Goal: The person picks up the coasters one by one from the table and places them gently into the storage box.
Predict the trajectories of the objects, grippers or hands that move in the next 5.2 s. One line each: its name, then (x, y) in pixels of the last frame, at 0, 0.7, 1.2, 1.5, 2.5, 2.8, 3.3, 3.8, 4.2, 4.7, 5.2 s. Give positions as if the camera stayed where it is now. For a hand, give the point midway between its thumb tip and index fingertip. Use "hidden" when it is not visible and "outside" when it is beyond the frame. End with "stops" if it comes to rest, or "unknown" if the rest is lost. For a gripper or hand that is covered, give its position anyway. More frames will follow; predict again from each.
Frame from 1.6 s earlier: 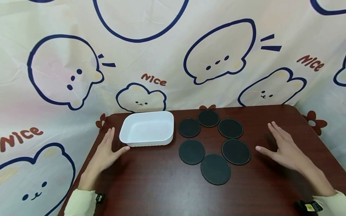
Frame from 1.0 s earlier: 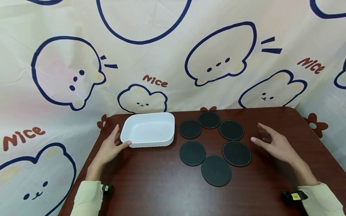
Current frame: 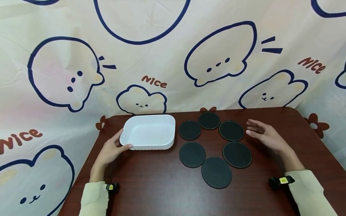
round black coaster: (231, 131) (231, 131) (232, 131) (233, 130) (236, 128) (233, 125) (227, 123) (218, 123) (210, 123) (198, 123) (181, 126)
right hand: (244, 125) (233, 120) (228, 126) (231, 125) (239, 121) (238, 120) (233, 117) (224, 118) (216, 117) (204, 118) (188, 120)

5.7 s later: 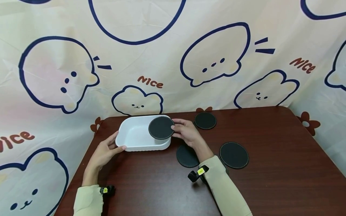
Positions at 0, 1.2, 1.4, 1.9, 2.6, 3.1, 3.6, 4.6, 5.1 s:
round black coaster: (162, 128) (157, 132) (161, 133) (156, 137) stops
right hand: (168, 123) (157, 126) (159, 124) (165, 126) (183, 124) (196, 124) (209, 128) (231, 134) (234, 143)

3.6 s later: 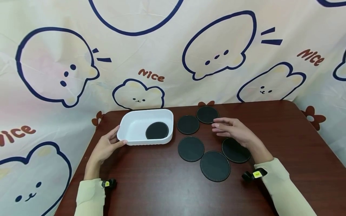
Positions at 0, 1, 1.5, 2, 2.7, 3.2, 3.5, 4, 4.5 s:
round black coaster: (236, 151) (236, 151) (236, 151) (238, 151) (240, 147) (233, 134) (225, 128) (211, 122) (197, 121)
right hand: (212, 123) (234, 129) (237, 138) (234, 146) (239, 142) (238, 128) (231, 123) (218, 118) (203, 117)

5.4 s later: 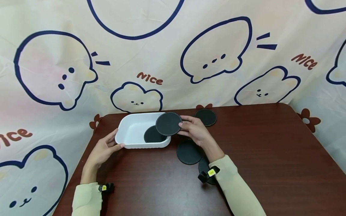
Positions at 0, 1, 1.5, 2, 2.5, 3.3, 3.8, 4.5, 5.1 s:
round black coaster: (169, 124) (157, 127) (157, 128) (160, 132) stops
right hand: (176, 120) (162, 122) (162, 122) (164, 121) (175, 120) (191, 125) (202, 130) (216, 142) (214, 154)

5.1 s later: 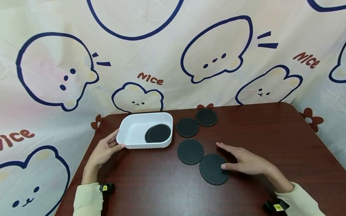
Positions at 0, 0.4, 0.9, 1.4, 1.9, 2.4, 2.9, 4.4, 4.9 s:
round black coaster: (215, 169) (215, 169) (218, 172) (219, 163) (220, 149) (219, 136) (208, 129) (174, 123) (164, 123)
right hand: (215, 154) (211, 162) (213, 164) (217, 154) (221, 139) (224, 129) (214, 122) (181, 117) (171, 117)

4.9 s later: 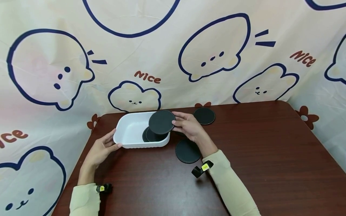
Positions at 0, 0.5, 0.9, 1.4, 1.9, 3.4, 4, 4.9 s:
round black coaster: (162, 122) (157, 123) (157, 125) (157, 127) (161, 129) (158, 132) stops
right hand: (169, 116) (163, 118) (163, 119) (160, 120) (161, 119) (189, 115) (201, 114) (211, 107)

